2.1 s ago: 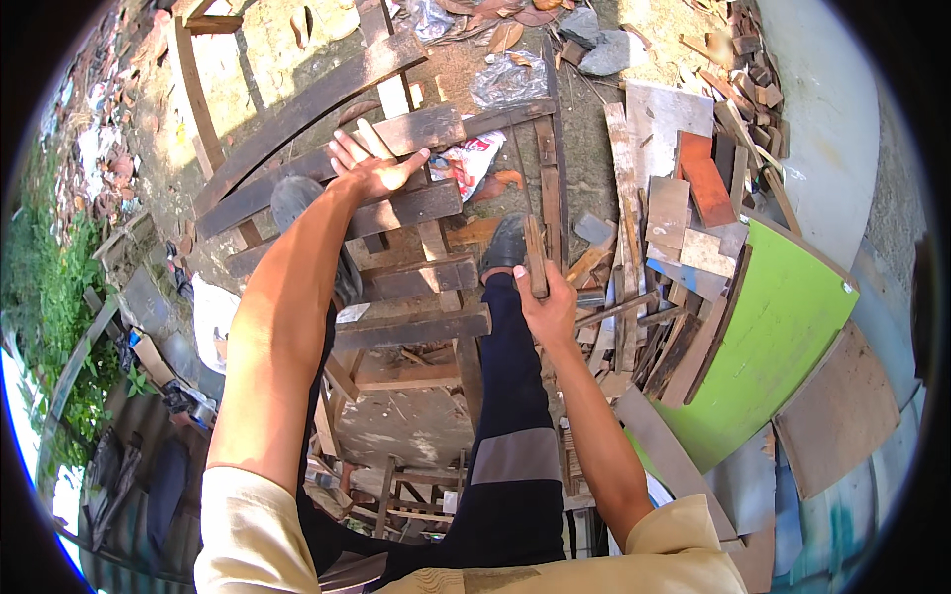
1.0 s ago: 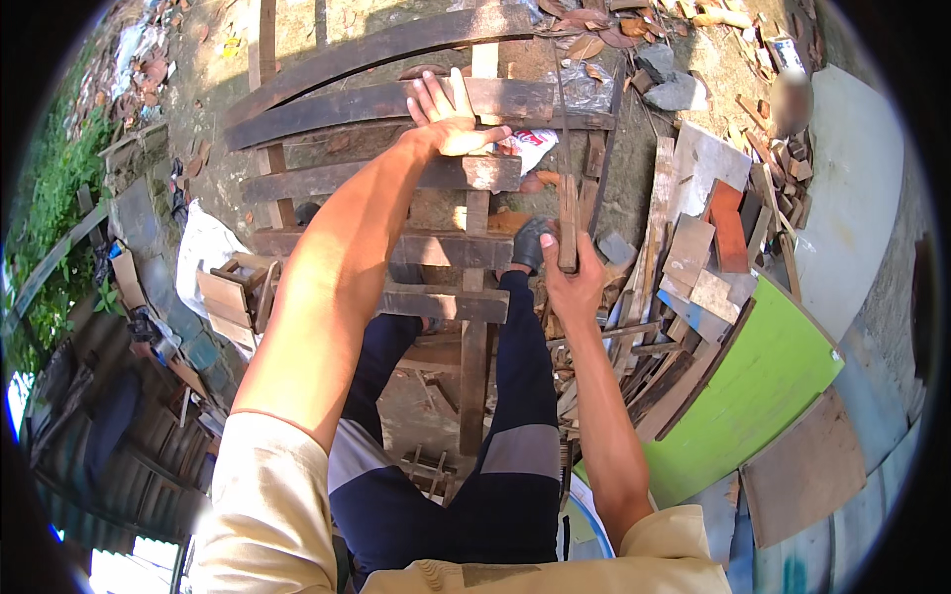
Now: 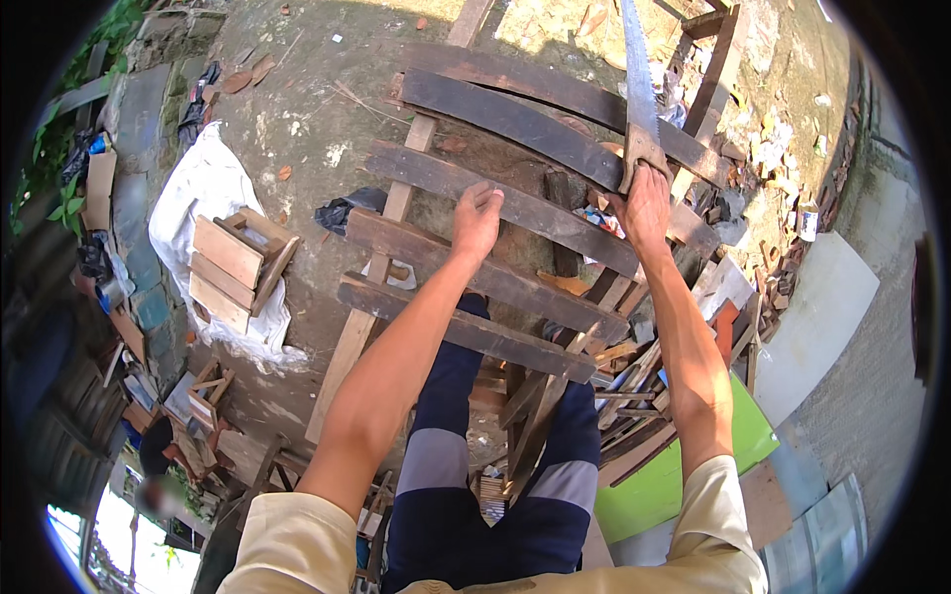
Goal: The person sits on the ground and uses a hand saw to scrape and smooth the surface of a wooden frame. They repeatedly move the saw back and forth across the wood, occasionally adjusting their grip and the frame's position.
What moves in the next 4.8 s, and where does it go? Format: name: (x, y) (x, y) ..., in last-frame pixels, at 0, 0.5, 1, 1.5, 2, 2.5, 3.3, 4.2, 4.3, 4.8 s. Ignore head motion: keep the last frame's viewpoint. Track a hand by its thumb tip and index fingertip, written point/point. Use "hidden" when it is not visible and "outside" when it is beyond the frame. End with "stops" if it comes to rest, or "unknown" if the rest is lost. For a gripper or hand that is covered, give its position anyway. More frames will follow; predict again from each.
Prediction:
hand saw with wooden handle: (640, 97) (631, 142) (563, 187) (550, 169) (548, 183) stops
dark wooden plank: (542, 137) (538, 186) (451, 271) (449, 327) (452, 320) (498, 331) (552, 372) (579, 352) (601, 359) (585, 339)
left hand: (501, 190)/(485, 184) (504, 161)/(493, 174) (398, 237)/(411, 228) (325, 277)/(389, 258) (321, 278)/(399, 243) (349, 280)/(446, 210) (364, 315)/(443, 254) (366, 249)/(445, 222) (361, 247)/(435, 218) (367, 252)/(425, 236)
right hand: (612, 193)/(637, 163) (601, 246)/(619, 223) (560, 307)/(586, 291) (562, 261)/(574, 241) (526, 372)/(539, 314) (536, 419)/(577, 340) (616, 435)/(642, 393) (686, 400)/(704, 382) (737, 406)/(743, 394) (730, 392)/(727, 367)

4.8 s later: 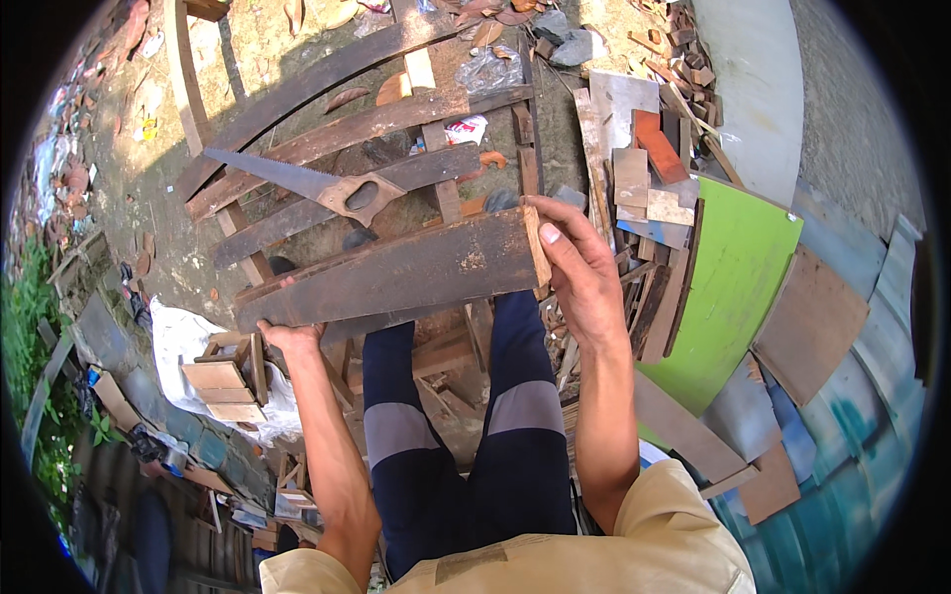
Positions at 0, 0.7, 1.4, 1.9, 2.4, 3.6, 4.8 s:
dark wooden plank: (401, 275) (395, 276) (348, 276) (351, 276) (347, 281) (335, 294) (355, 156)
left hand: (254, 321)/(282, 280) (246, 330)/(259, 279) (258, 326)/(290, 278) (295, 313)/(328, 266) (270, 315)/(289, 291) (211, 303)/(238, 294) (265, 161)/(294, 184)
right hand: (543, 228)/(527, 201) (565, 216)/(546, 214) (559, 192)/(552, 204) (403, 260)/(421, 208) (406, 251)/(450, 250) (402, 250)/(433, 244) (374, 139)/(412, 133)

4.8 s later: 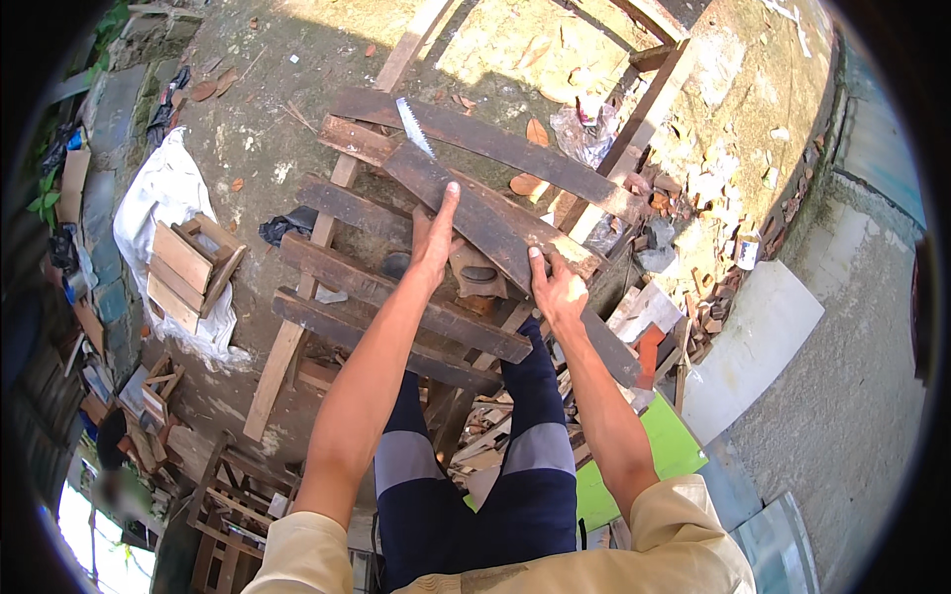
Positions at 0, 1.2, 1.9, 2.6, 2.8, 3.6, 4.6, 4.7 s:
hand saw with wooden handle: (423, 146) (423, 146) (452, 211) (394, 270) (393, 282) stops
dark wooden plank: (505, 245) (478, 261) (432, 311) (405, 337) (408, 315) (481, 161) (487, 176) (483, 173)
reddish-brown worn plank: (483, 193) (483, 193) (483, 193) (483, 193) (483, 193) (440, 183) (468, 205) (466, 203)
long dark wooden plank: (498, 146) (573, 78) (563, 82) stops
left hand: (453, 184)/(428, 203) (391, 189)/(396, 220) (340, 275)/(357, 295) (322, 303)/(338, 312) (337, 275)/(349, 290) (341, 130)/(314, 123) (349, 111)/(310, 108) (344, 113)/(308, 111)
right hand: (532, 251)/(545, 259) (600, 125)/(620, 102) (465, 258)/(475, 247) (427, 314)/(437, 306) (444, 324)/(461, 307) (530, 207)/(545, 169) (617, 240)/(607, 242) (616, 242)/(606, 243)

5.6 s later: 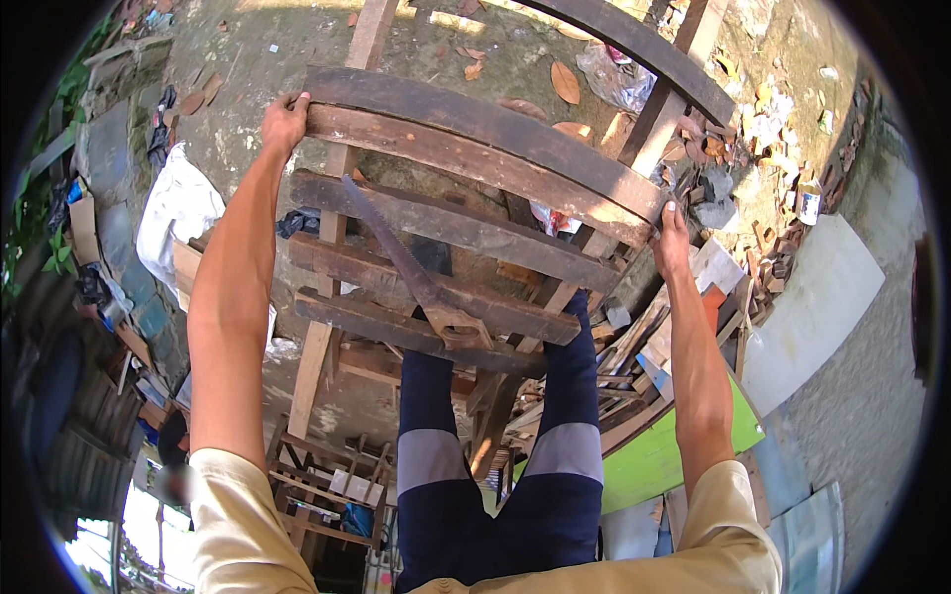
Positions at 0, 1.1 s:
right hand: (672, 201)/(662, 193) (665, 220)/(649, 219)

